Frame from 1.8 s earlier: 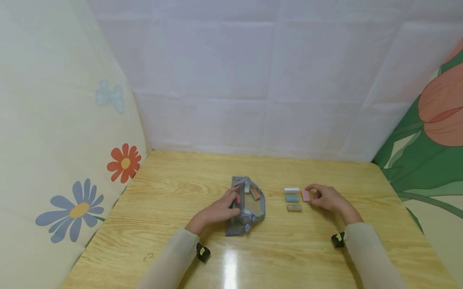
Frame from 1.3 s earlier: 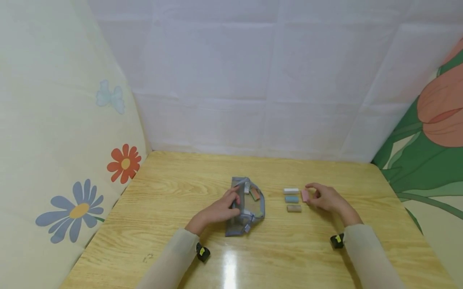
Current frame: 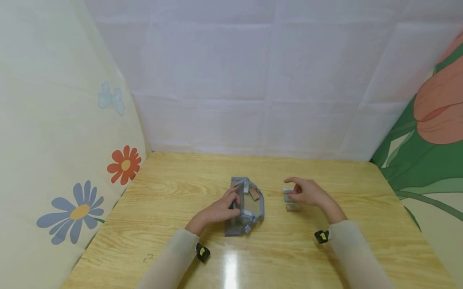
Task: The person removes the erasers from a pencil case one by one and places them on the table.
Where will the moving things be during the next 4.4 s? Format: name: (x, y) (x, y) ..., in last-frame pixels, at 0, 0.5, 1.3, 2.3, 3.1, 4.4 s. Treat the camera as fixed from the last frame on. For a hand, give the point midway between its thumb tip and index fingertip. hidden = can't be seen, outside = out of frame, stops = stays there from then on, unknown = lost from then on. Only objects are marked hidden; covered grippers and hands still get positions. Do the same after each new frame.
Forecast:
right hand: (279, 189) (268, 191) (255, 192) (246, 193) stops

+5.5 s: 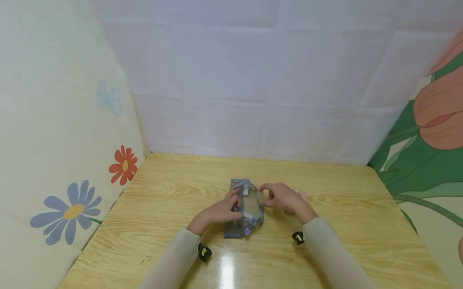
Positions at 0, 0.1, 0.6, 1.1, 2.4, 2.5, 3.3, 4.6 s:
orange and green eraser: (260, 197) (262, 198) (275, 198) (285, 198) (310, 197) (312, 198) stops
right hand: (253, 196) (255, 196) (268, 197) (279, 198) (304, 197) stops

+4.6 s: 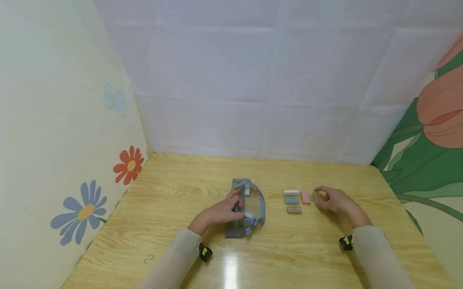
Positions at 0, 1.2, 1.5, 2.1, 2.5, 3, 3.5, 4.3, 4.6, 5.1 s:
right hand: (309, 197) (289, 193) (283, 194) (275, 195) (270, 197) (263, 201) (258, 205) (252, 212) (251, 213) (251, 215)

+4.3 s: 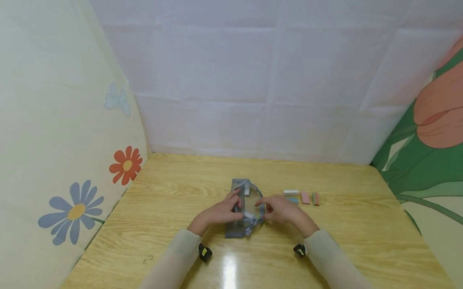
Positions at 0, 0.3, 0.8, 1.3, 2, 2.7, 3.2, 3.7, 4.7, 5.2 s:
grey-green eraser: hidden hidden (258, 216) (259, 216) (262, 215) (271, 211) (281, 209) (289, 211) (293, 218) (292, 218)
right hand: (252, 212) (251, 213) (251, 215) (252, 218) (256, 215) (268, 209) (278, 209) (286, 209) (290, 220) (285, 215)

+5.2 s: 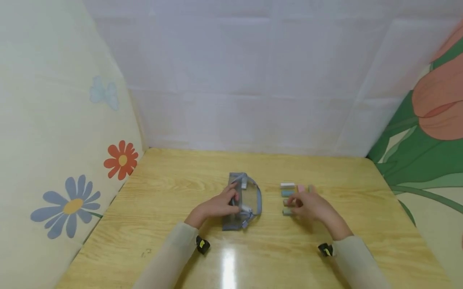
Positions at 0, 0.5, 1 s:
right hand: (281, 208) (263, 202) (249, 197)

